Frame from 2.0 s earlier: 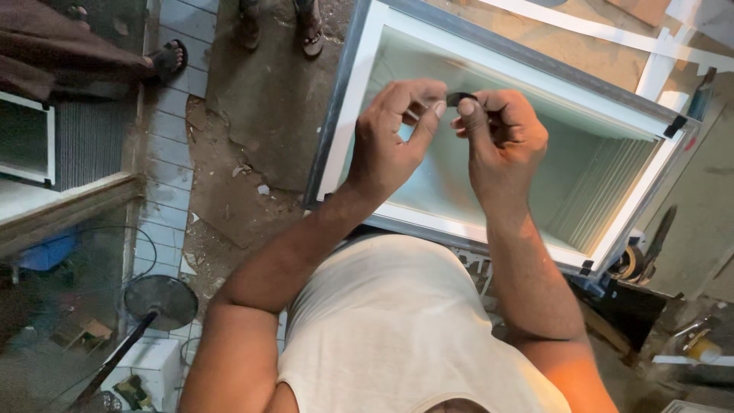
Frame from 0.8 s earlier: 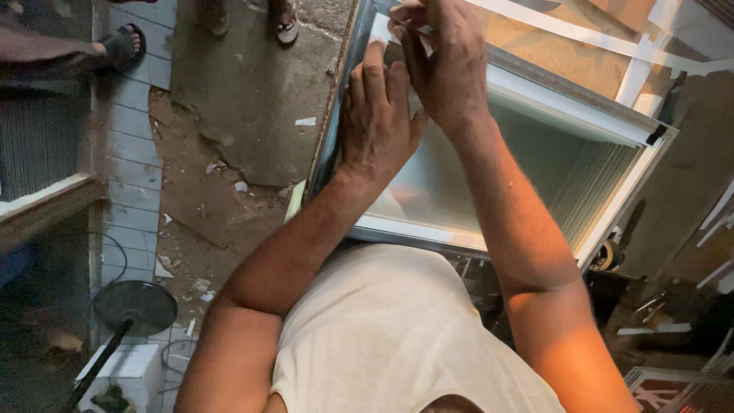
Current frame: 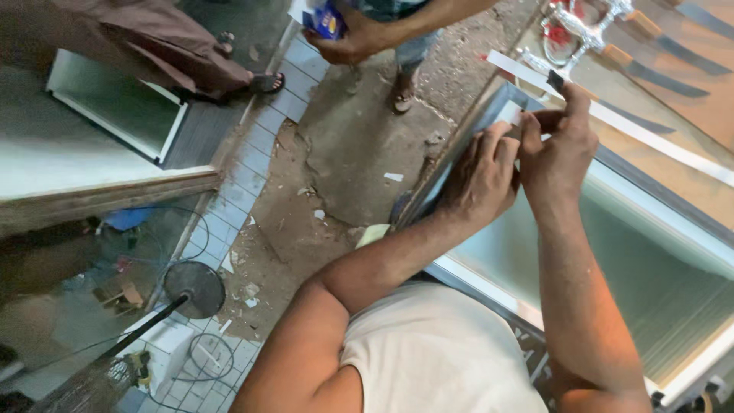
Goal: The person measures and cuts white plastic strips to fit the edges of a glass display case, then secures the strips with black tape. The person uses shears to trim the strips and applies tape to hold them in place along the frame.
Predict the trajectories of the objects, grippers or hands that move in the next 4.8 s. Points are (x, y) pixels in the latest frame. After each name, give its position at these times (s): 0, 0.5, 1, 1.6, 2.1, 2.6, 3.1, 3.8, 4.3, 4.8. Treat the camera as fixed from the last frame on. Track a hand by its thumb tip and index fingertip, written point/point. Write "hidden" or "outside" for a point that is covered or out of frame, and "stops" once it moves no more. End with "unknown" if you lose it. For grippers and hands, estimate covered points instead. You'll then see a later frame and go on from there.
small piece of black tape: (556, 81) (558, 78) (532, 84) outside hidden hidden hidden (594, 144) (578, 149) (721, 89)
short white plastic strip: (507, 115) (504, 109) (502, 139) (499, 166) (499, 175) (549, 149) (528, 150) (505, 145) (500, 147) (500, 135)
metal shears: outside outside outside outside outside hidden hidden (578, 164) (572, 165) (679, 109)
left hand: (513, 166)/(512, 150) (506, 160)/(509, 143) (508, 144)/(499, 113) (496, 142)/(499, 138) (516, 132)/(520, 122) (539, 129)/(536, 120) (519, 136)/(519, 130) (522, 150)/(521, 148) (521, 153)/(523, 151) (513, 143)/(507, 119)
right hand: (528, 118)/(557, 90) (519, 107)/(557, 85) (502, 124)/(546, 84) outside outside outside unknown

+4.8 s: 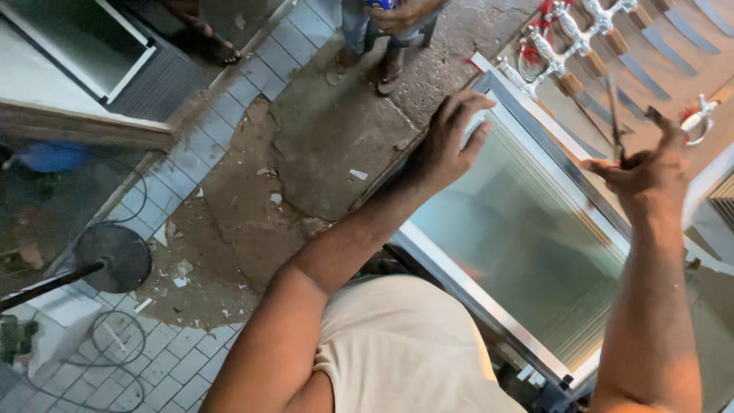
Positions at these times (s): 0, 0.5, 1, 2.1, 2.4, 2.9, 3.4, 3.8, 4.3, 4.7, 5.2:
small piece of black tape: (654, 115) hidden hidden (505, 96) (504, 98) (501, 92) (501, 92) (509, 104) stops
short white plastic strip: (486, 101) (487, 102) (490, 102) (494, 101) hidden hidden hidden hidden (452, 163) stops
metal shears: (617, 135) (613, 158) (604, 162) (602, 156) stops
black tape roll: (601, 398) (601, 398) (601, 398) (601, 398) (601, 398) (601, 398) (601, 398) (601, 398) (612, 410) (595, 384) (630, 400)
black tape dispenser hub: hidden hidden hidden hidden hidden hidden hidden hidden outside outside (642, 412)
left hand: (490, 125)/(489, 101) (489, 135)/(493, 107) (507, 149)/(496, 109) (515, 153)/(499, 106) (514, 153)/(498, 104) (500, 157)/(494, 105) (490, 152)/(492, 108) (502, 154)/(504, 112) (456, 194)/(457, 170) (590, 379)/(607, 365) outside
right hand: (582, 162)/(651, 120) (590, 181)/(642, 136) (590, 179)/(631, 144) (512, 86)/(517, 89) (505, 96)/(518, 91) (502, 97)/(511, 87) (493, 111)/(499, 89) (523, 121)/(554, 104) (620, 405)/outside (604, 393)/(611, 399) (650, 410)/(653, 411)

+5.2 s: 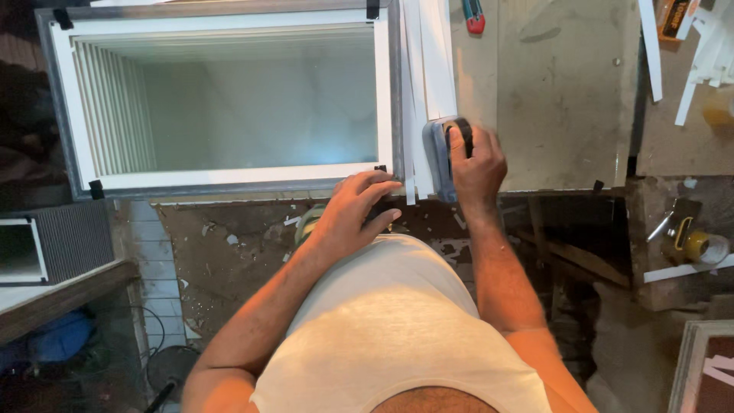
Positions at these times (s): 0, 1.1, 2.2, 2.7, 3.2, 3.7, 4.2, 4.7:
black tape roll: (460, 137) (221, 204) (167, 101) (184, 97) stops
black tape dispenser hub: (458, 138) (186, 230) outside outside outside outside outside outside
left hand: (397, 214)/(397, 184) (145, 235)/(174, 204) outside outside outside outside outside outside
right hand: (455, 128)/(469, 127) (196, 229)/(200, 197) (87, 158)/(62, 128) (32, 233)/(26, 204) (26, 210)/(26, 186) outside outside outside

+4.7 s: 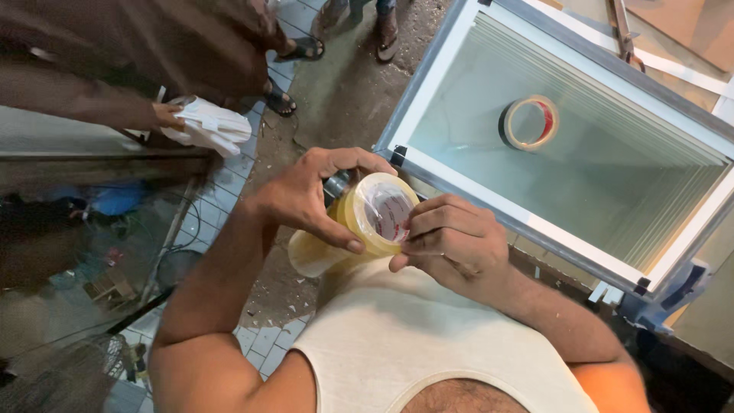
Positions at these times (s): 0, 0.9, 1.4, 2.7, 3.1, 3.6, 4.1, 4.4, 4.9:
black tape dispenser hub: (336, 186) (382, 203) (357, 216) (524, 184) (724, 360) outside outside outside outside
wrapped stack of clear tape rolls: (356, 224) (358, 257) (357, 261) (486, 73) stops
single clear tape roll: hidden hidden (672, 247) (676, 310) (703, 354) outside outside outside outside
left hand: (355, 250)/(388, 179) (369, 221)/(428, 212) (336, 253)/(386, 238) (508, 153)/(527, 115) (698, 312)/(733, 309) outside outside outside outside
right hand: (394, 267)/(413, 250) (406, 302)/(415, 267) (733, 283)/(661, 283) (660, 343)/(650, 323) (638, 368)/(686, 369) outside outside outside outside

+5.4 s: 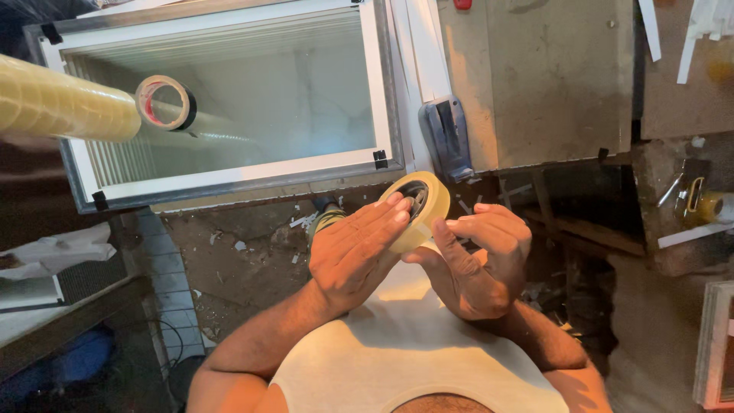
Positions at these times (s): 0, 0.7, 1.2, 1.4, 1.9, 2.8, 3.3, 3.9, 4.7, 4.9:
black tape dispenser hub: (413, 204) (394, 200) (384, 190) (384, 192) (366, 185) (368, 218) (360, 242) (352, 266) (292, 257) (275, 257)
single clear tape roll: (415, 211) (395, 204) (385, 193) (384, 194) (366, 188) (363, 232) (363, 259) (356, 260) (297, 253) (282, 253)
left hand: (412, 242)/(402, 208) (393, 227)/(396, 212) (387, 218)/(392, 202) (386, 224)/(391, 207) (374, 219)/(377, 202) (364, 245)/(352, 215) (364, 272)/(360, 242) (364, 273)/(361, 237) (291, 254)/(305, 225) (274, 246)/(290, 221)
right hand: (403, 256)/(432, 223) (402, 242)/(432, 191) (400, 233)/(423, 201) (396, 232)/(429, 190) (383, 229)/(404, 203) (383, 238)/(377, 226) (389, 261)/(377, 251) (384, 270)/(384, 240) (308, 286)/(329, 264) (287, 288)/(312, 273)

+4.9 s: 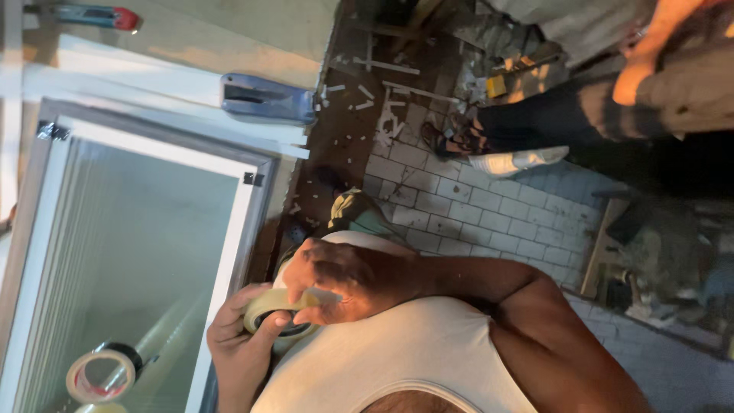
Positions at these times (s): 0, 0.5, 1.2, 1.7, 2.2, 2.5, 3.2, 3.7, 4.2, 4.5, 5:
black tape dispenser hub: (282, 322) (276, 329) (355, 271) (402, 228) (415, 224) (419, 219) (423, 222) (416, 224) (408, 227) stops
single clear tape roll: (282, 314) (276, 322) (352, 265) (399, 223) (411, 218) (415, 214) (418, 217) (412, 220) (404, 223) stops
left hand: (282, 316)/(266, 292) (274, 321)/(261, 295) (356, 267)/(333, 246) (403, 226)/(380, 207) (416, 217)/(393, 200) (419, 216)/(396, 198) (427, 217)/(401, 199) (421, 219)/(399, 200) (413, 221)/(389, 202) (415, 226)/(392, 208) (416, 226)/(391, 209)
right hand: (305, 326)/(295, 299) (301, 342)/(296, 320) (382, 261)/(346, 227) (424, 194)/(412, 189) (437, 188)/(426, 175) (449, 199)/(431, 179) (447, 189)/(422, 175) (432, 189)/(426, 183) (433, 205)/(416, 191) (437, 215)/(423, 200) (431, 210)/(427, 197)

